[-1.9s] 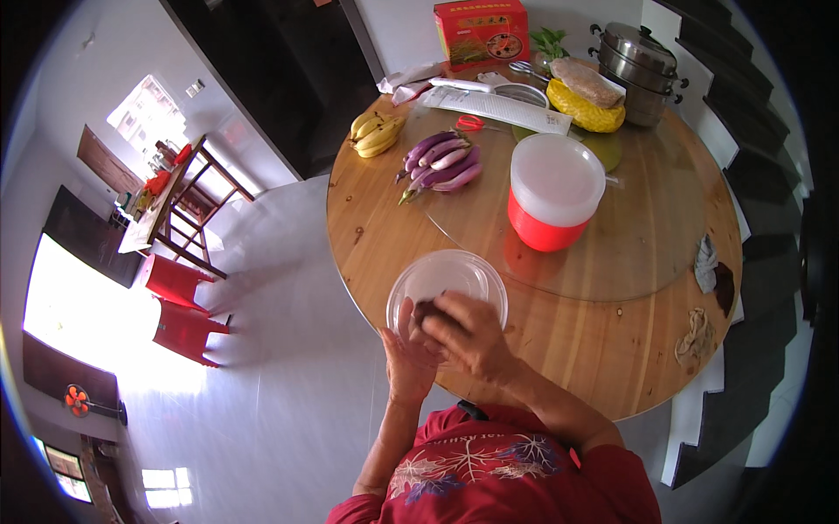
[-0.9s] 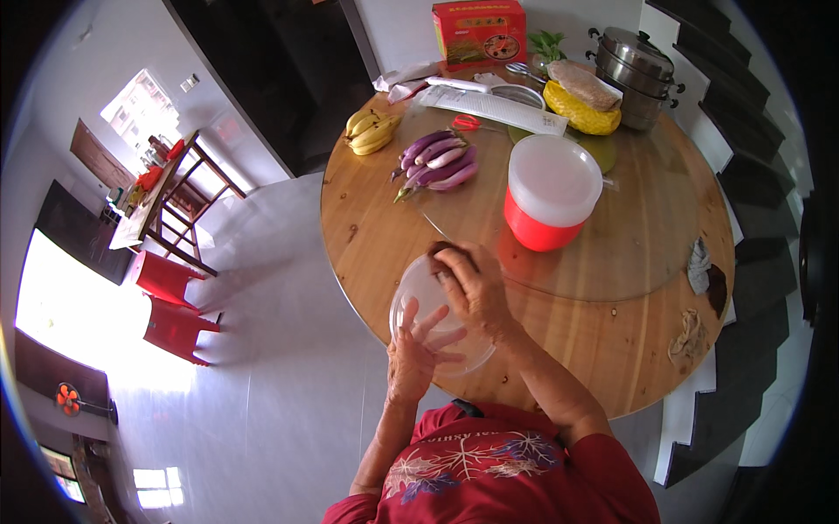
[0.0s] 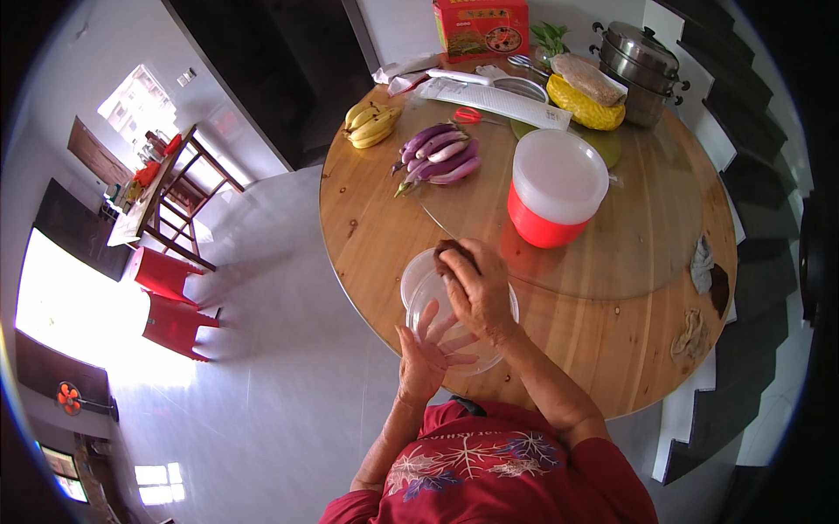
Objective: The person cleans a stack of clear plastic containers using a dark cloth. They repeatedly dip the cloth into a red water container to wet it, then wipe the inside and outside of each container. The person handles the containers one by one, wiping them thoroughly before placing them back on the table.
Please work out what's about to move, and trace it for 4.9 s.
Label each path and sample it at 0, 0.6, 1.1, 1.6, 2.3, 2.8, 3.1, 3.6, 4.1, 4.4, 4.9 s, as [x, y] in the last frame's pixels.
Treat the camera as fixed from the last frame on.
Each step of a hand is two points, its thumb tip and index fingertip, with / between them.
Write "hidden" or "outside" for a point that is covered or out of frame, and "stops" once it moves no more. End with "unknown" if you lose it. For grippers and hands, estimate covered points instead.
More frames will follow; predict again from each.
dark brown cloth: [451, 254] [417, 318] [471, 312] [491, 328] [521, 333] [519, 334] [516, 332] [516, 331] [521, 329] [504, 299] [453, 264]
clear round plastic lid: [460, 317] [450, 301] [427, 297] [432, 283] [439, 289] stops
clear round plastic lid: [560, 169] [560, 169] [560, 169] [560, 169] [560, 169] [560, 169] [561, 170] [566, 158] [447, 233] [456, 298] [462, 316]
left hand: [396, 326]/[436, 302] [385, 320]/[415, 294] [383, 316]/[393, 292] [440, 321]/[442, 290] [464, 332]/[460, 299] [529, 240]/[542, 200] [541, 220]/[550, 205] [541, 185]/[544, 171] [430, 238]/[424, 226] [443, 318]/[422, 282] [452, 340]/[437, 302]
right hand: [444, 283]/[440, 260] [430, 338]/[417, 321] [468, 335]/[470, 310] [493, 349]/[487, 330] [519, 350]/[520, 328] [513, 349]/[516, 328] [511, 349]/[515, 328] [511, 347]/[515, 326] [521, 339]/[522, 323] [503, 318]/[501, 300] [455, 279]/[453, 260]

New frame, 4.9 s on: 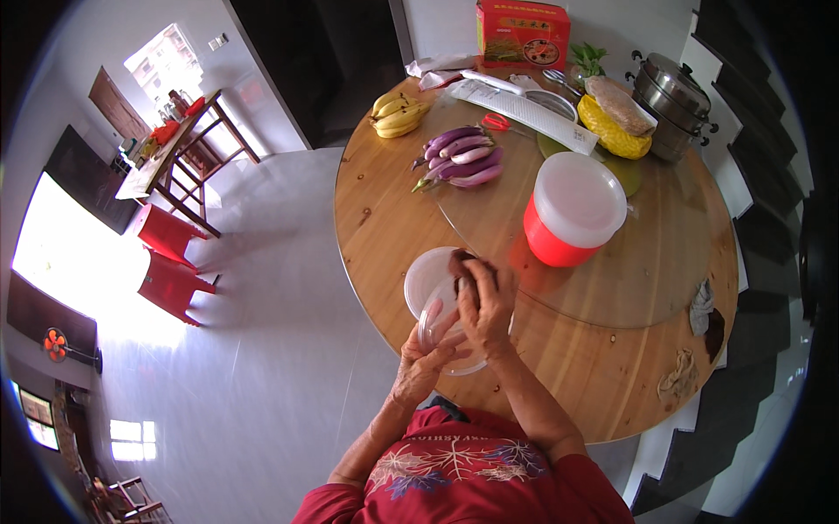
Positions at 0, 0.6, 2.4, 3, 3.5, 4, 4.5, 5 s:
dark brown cloth: [464, 269] [458, 264] [432, 305] [405, 306] [465, 277] [438, 285] [417, 334] [500, 315]
clear round plastic lid: [465, 321] [454, 319] [428, 300] [438, 309] [433, 316] [448, 326] [440, 318] [447, 314]
left hand: [451, 343]/[442, 303] [438, 345]/[423, 298] [388, 307]/[418, 276] [392, 322]/[411, 301] [409, 331]/[412, 293] [392, 322]/[419, 292] [365, 326]/[415, 295] [396, 324]/[408, 291]
right hand: [463, 284]/[465, 265] [456, 284]/[461, 263] [428, 350]/[420, 326] [407, 343]/[397, 321] [460, 296]/[467, 269] [431, 325]/[428, 299] [418, 377]/[405, 361] [507, 310]/[506, 283]

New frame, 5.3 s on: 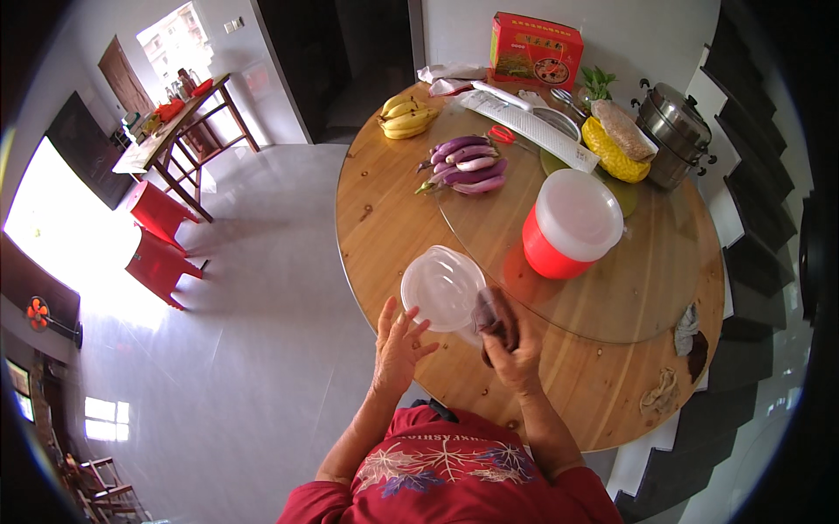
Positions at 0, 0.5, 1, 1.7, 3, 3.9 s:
dark brown cloth: [494, 318] [417, 334] [464, 304] [400, 330] [453, 294] [403, 311]
clear round plastic lid: [465, 299] [445, 328] [439, 325] [440, 315] [440, 320] [446, 323]
left hand: [399, 315]/[392, 296] [388, 318]/[406, 293] [401, 323]/[403, 296] [365, 320]/[406, 291] [402, 320]/[404, 291] [370, 320]/[394, 288]
right hand: [480, 333]/[491, 302] [420, 353]/[414, 324] [461, 321]/[468, 294] [410, 359]/[396, 329] [460, 312]/[462, 286] [412, 333]/[398, 308]

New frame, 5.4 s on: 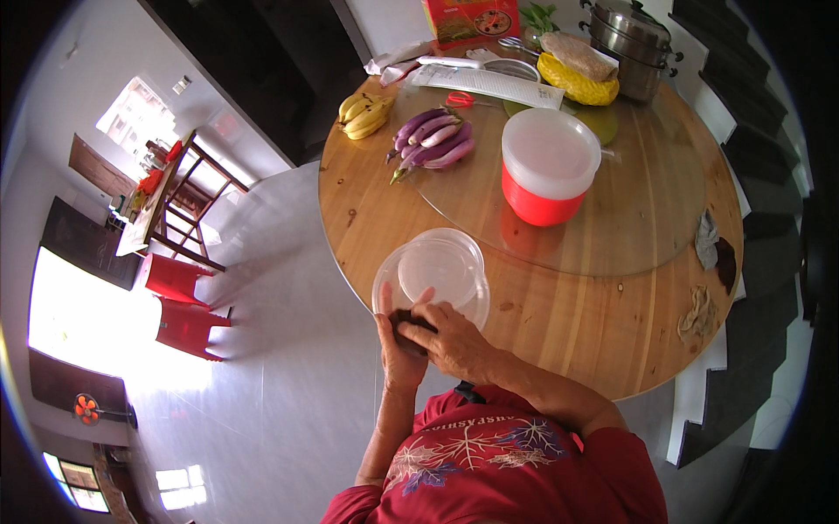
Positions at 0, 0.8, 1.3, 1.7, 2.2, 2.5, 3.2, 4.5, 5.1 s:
dark brown cloth: [409, 327] [510, 289] [520, 302] [519, 304] [520, 303] [517, 303] [516, 301] [516, 260] [445, 269]
clear round plastic lid: [431, 293] [426, 273] [441, 266] stops
clear round plastic lid: [552, 148] [552, 148] [552, 148] [552, 148] [552, 148] [548, 149] [545, 149] [469, 288] [476, 309]
left hand: [376, 316]/[387, 284] [388, 280]/[381, 273] [400, 271]/[389, 262] [401, 278]/[388, 265] [460, 204]/[440, 195] [506, 158]/[485, 140] [492, 145]/[478, 149] [433, 302]/[430, 272] [436, 320]/[425, 288]
right hand: [421, 342]/[401, 326] [517, 301]/[514, 284] [528, 316]/[526, 295] [528, 319]/[527, 296] [523, 319]/[525, 298] [522, 320]/[524, 297] [521, 318]/[524, 296] [520, 267]/[527, 240] [438, 295]/[432, 271]

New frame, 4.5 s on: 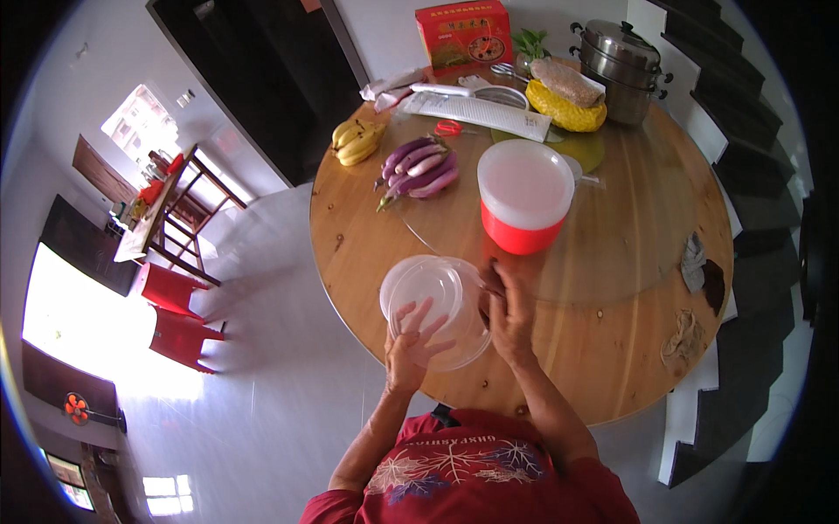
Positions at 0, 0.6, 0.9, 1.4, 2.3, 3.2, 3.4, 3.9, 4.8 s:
dark brown cloth: [489, 288] [420, 296] [458, 288] [407, 336] [460, 292] [436, 285] [401, 324] [411, 291] [431, 294]
clear round plastic lid: [440, 314] [446, 335] [442, 334] [435, 319] [428, 314] [446, 323] [443, 319] [448, 327] [432, 319]
left hand: [408, 327]/[408, 298] [409, 344]/[402, 313] [409, 343]/[398, 311] [368, 326]/[393, 295] [401, 326]/[387, 295] [388, 325]/[399, 297] [361, 327]/[388, 298] [395, 325]/[407, 299] [393, 329]/[387, 302]
right hand: [494, 296]/[500, 269] [413, 320]/[407, 298] [448, 307]/[454, 277] [407, 362]/[387, 335] [464, 312]/[460, 286] [442, 309]/[433, 283] [414, 347]/[397, 324] [421, 312]/[415, 297] [435, 317]/[429, 294]

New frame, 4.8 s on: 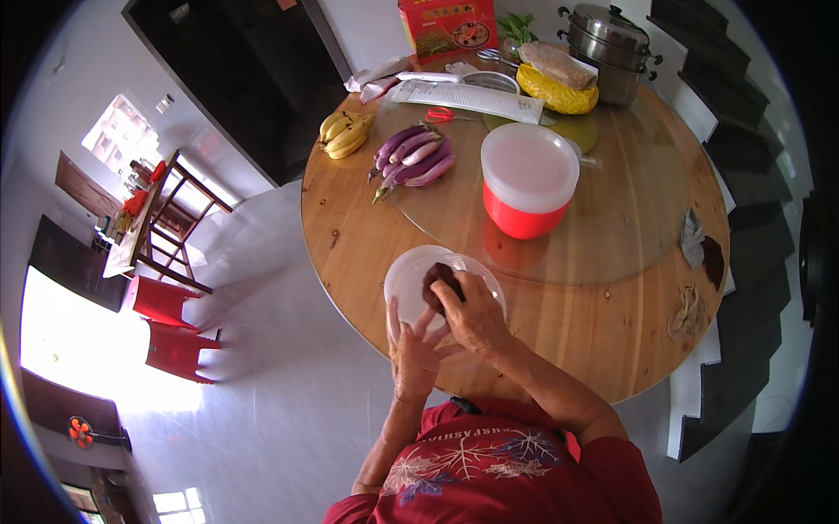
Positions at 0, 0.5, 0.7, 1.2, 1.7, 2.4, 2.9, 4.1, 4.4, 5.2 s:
dark brown cloth: [440, 286] [510, 287] [512, 287] [446, 347] [411, 310] [409, 296] [399, 339] [418, 315] [463, 261] [451, 269]
clear round plastic lid: [447, 312] [445, 301] [446, 300] [438, 304] [450, 304] [450, 304] [426, 294] [456, 327] [447, 324] [447, 319]
left hand: [405, 326]/[394, 298] [418, 317]/[391, 287] [415, 312]/[388, 288] [422, 312]/[406, 285] [444, 352]/[426, 307] [440, 352]/[419, 303] [373, 324]/[392, 287] [447, 353]/[438, 315] [443, 346]/[422, 289] [443, 348]/[419, 292]
right hand: [446, 309]/[439, 287] [501, 286]/[501, 257] [499, 286]/[507, 257] [452, 361]/[446, 342] [425, 332]/[411, 300] [422, 320]/[415, 286] [423, 356]/[404, 326] [433, 337]/[414, 311] [450, 277]/[451, 250] [452, 291]/[444, 260]

